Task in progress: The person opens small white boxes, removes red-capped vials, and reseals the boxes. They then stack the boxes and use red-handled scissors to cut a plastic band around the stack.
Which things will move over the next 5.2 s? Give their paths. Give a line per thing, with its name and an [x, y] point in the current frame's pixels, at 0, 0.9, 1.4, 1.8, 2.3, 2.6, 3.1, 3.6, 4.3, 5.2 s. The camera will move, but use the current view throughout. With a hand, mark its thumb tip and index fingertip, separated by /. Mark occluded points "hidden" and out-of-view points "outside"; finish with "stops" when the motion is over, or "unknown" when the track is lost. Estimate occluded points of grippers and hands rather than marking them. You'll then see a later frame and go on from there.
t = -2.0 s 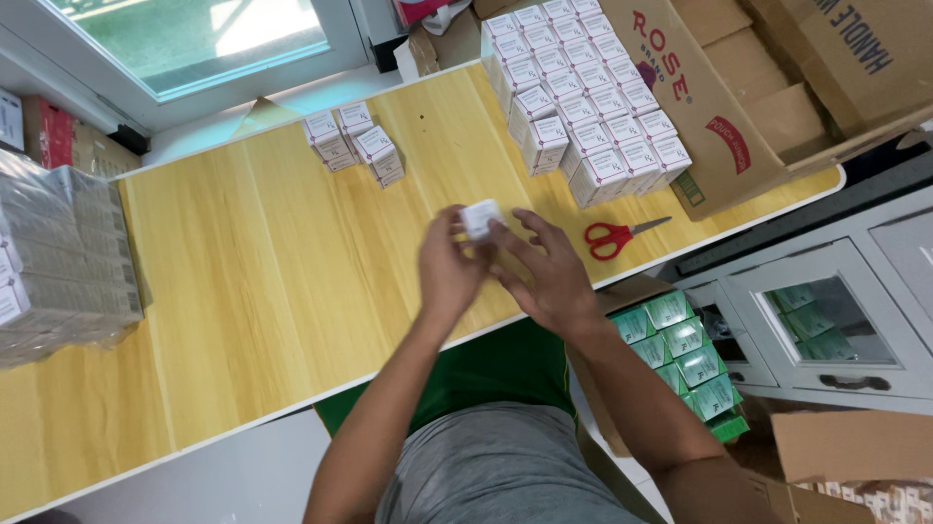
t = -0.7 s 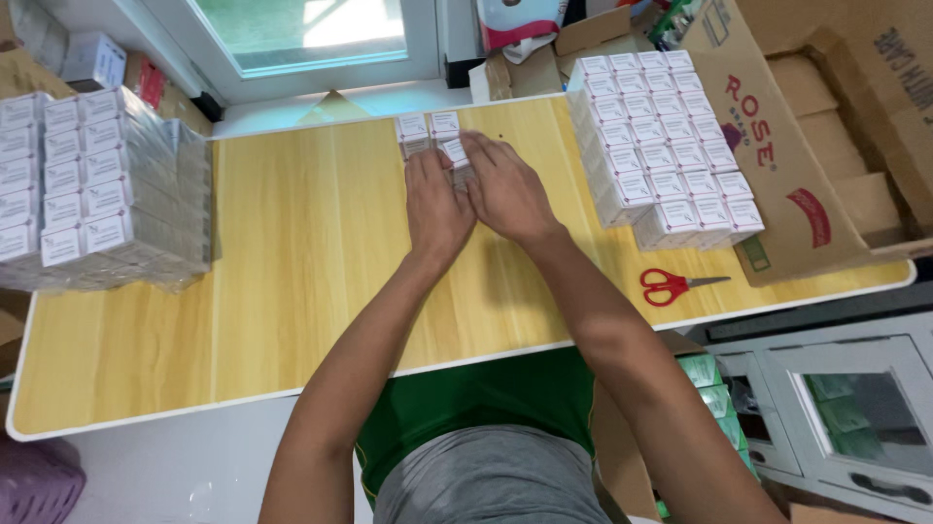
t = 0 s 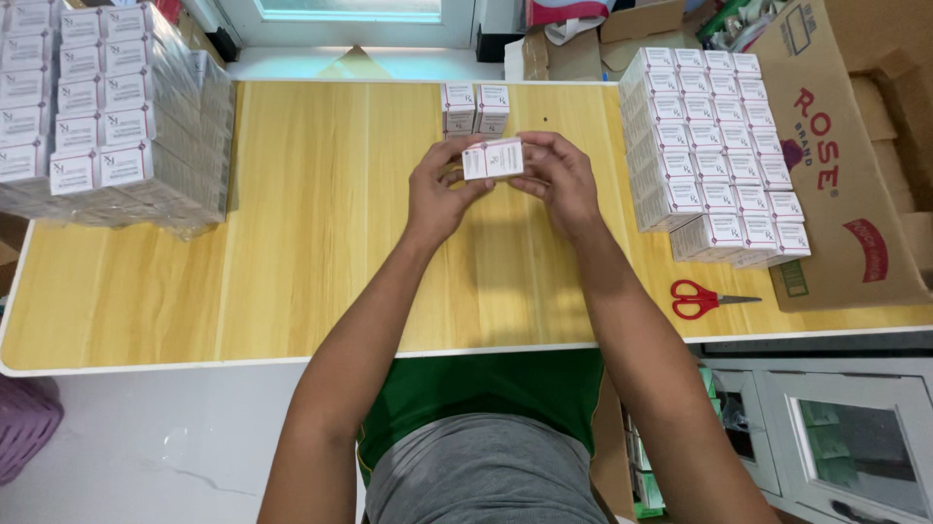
small white medicine box (second): [493, 159] [489, 182] [494, 186] [497, 187] [485, 179] [476, 173] [475, 176] [488, 180] [472, 171] [472, 176]
left hand: [491, 182]/[482, 141] [496, 211]/[500, 167] [500, 211]/[505, 171] [504, 210]/[506, 170] [497, 201]/[490, 159] [492, 191]/[476, 150] [490, 193]/[473, 150] [495, 201]/[494, 156] [484, 188]/[471, 140] [489, 194]/[474, 145]
right hand: [534, 154]/[523, 137] [510, 195]/[510, 156] [515, 192]/[511, 162] [518, 191]/[509, 164] [542, 170]/[521, 165] [534, 168]/[506, 166] [525, 172]/[501, 136] [517, 164]/[502, 153] [507, 179]/[506, 167] [502, 188]/[504, 179]

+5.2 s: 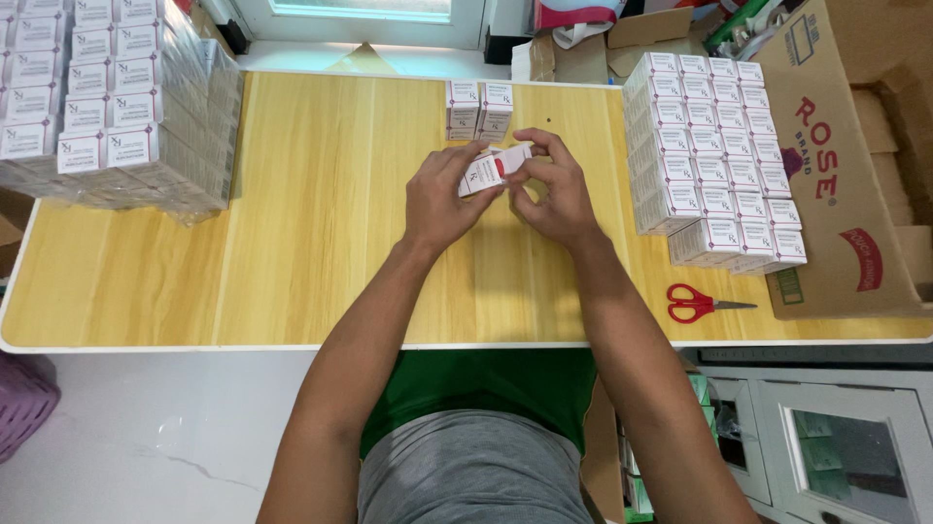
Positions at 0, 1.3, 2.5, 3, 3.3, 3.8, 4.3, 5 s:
small white medicine box (second): [481, 173] [481, 174] [485, 181] [478, 172] [479, 173] [474, 170] [480, 175] [508, 177]
red-capped glass vial (first): [497, 167] [514, 168] [521, 174] [511, 164] [514, 164] [509, 151] [492, 162] [506, 171]
right hand: [511, 186]/[513, 177] [531, 182]/[532, 157] [542, 161]/[542, 165] [529, 179]/[532, 148] [529, 170]/[529, 146] [543, 167]/[546, 134] [516, 190]/[499, 153] [534, 157]/[540, 144]

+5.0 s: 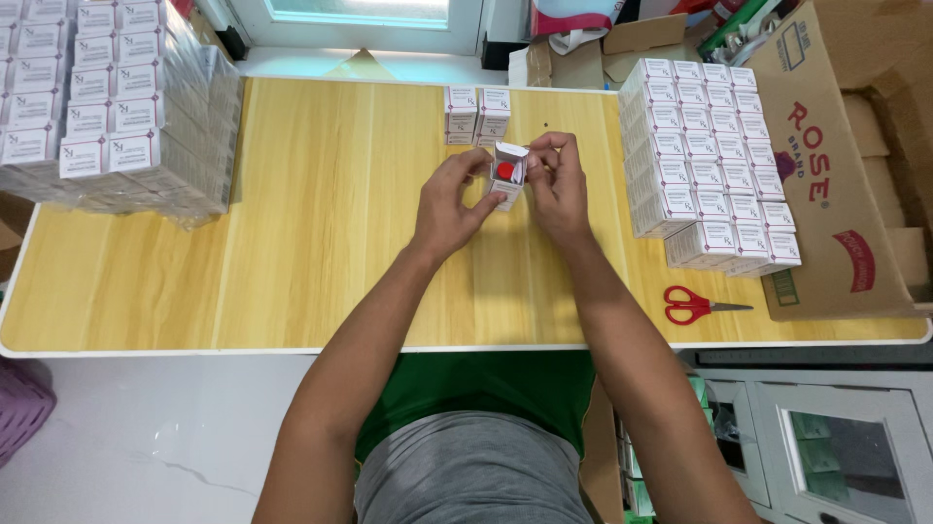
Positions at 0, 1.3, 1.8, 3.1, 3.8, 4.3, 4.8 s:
small white medicine box (second): [506, 178] [503, 181] [506, 181] [502, 181] [501, 180] [495, 179] [592, 223]
left hand: [504, 197]/[485, 155] [514, 206]/[494, 158] [511, 204]/[488, 170] [501, 189]/[491, 167] [486, 181]/[489, 170] [485, 188]/[486, 185] [580, 247]/[581, 234]
right hand: [532, 159]/[538, 146] [512, 175]/[509, 160] [506, 180]/[507, 158] [512, 189]/[504, 162] [510, 187]/[513, 174] [490, 199]/[506, 190] [586, 242]/[591, 222]

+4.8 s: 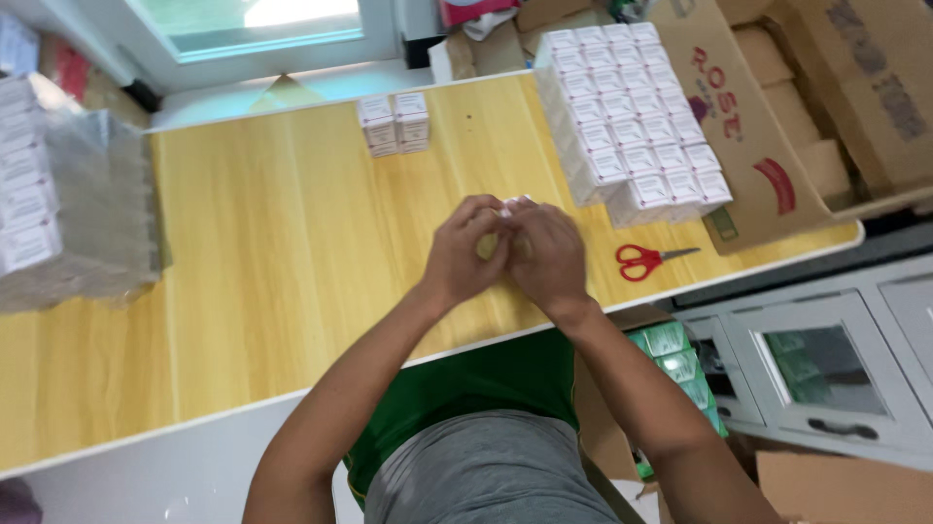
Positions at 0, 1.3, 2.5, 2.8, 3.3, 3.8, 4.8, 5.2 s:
small white medicine box (second): [513, 211] [594, 218] stops
small white medicine box (third): [413, 119] [413, 119] [407, 183] stops
left hand: [507, 238]/[505, 224] [426, 164]/[430, 143] [415, 206]/[387, 159] [420, 205]/[386, 164] [424, 214]/[394, 166] [415, 203]/[397, 168] stops
right hand: [512, 231]/[510, 211] [438, 162]/[422, 114] [419, 176]/[406, 156] [414, 181]/[404, 161] [419, 178]/[407, 166] [419, 185]/[408, 155] [422, 180]/[416, 135] [421, 185]/[410, 138]

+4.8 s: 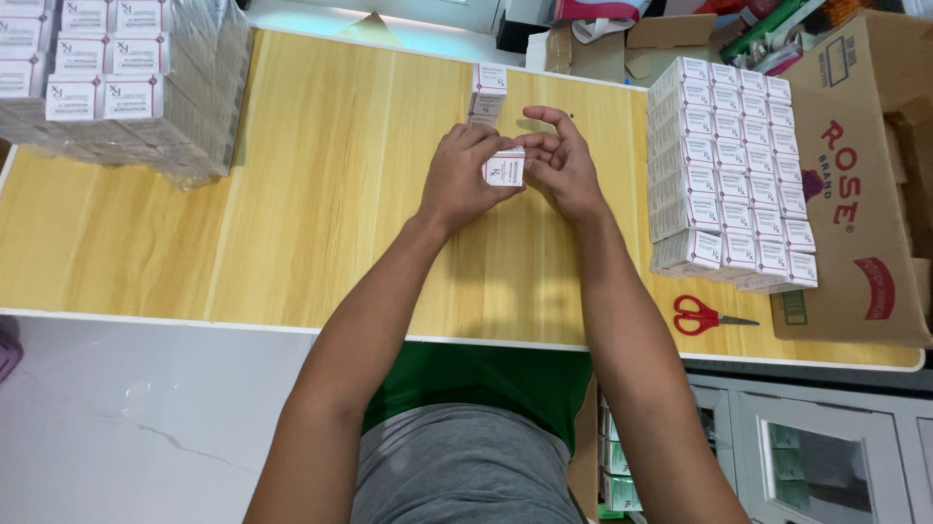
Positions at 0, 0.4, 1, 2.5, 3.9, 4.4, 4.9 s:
small white medicine box (third): [503, 167] [500, 165] [502, 171] [491, 152] [486, 148] [487, 153] [496, 149]
left hand: [518, 186]/[511, 149] [514, 180]/[505, 145] [510, 185]/[507, 151] [512, 172]/[498, 129] [505, 146]/[491, 129] [506, 136]/[495, 126] [507, 171]/[494, 123]
right hand: [522, 161]/[530, 114] [520, 166]/[524, 115] [516, 171]/[527, 144] [531, 142]/[517, 128] [513, 162]/[518, 141] [496, 193]/[505, 130] [509, 169]/[523, 133]

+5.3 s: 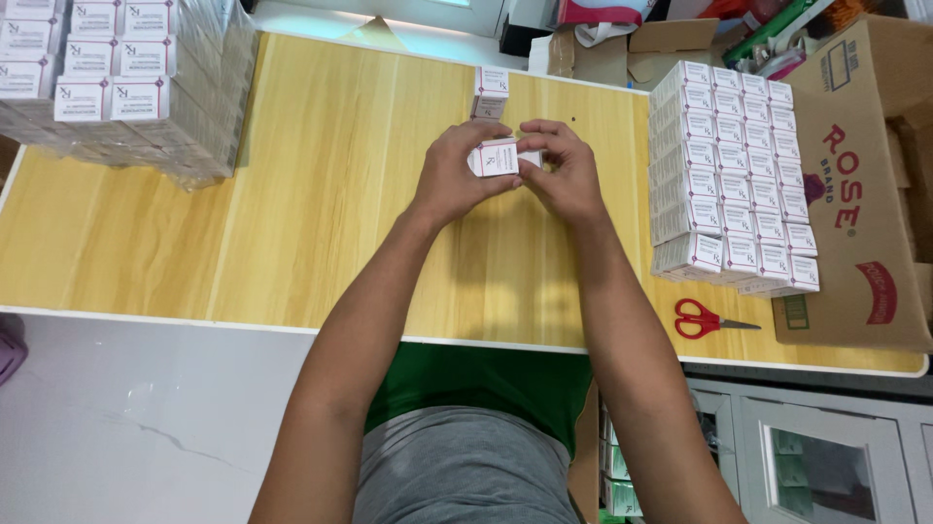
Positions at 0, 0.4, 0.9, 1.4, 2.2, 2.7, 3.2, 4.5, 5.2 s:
left hand: [516, 184]/[504, 132] [514, 187]/[507, 140] [512, 180]/[505, 130] [514, 190]/[514, 146] [506, 178]/[502, 139] [511, 188]/[510, 149] [511, 189]/[510, 150] [507, 182]/[505, 146] [516, 165]/[501, 129]
right hand: [518, 166]/[517, 148] [517, 173]/[514, 157] [532, 159]/[533, 143] [533, 161]/[531, 142] [543, 168]/[538, 143] [540, 146]/[545, 129] [535, 138]/[541, 142] [539, 143]/[532, 139] [514, 193]/[514, 146]

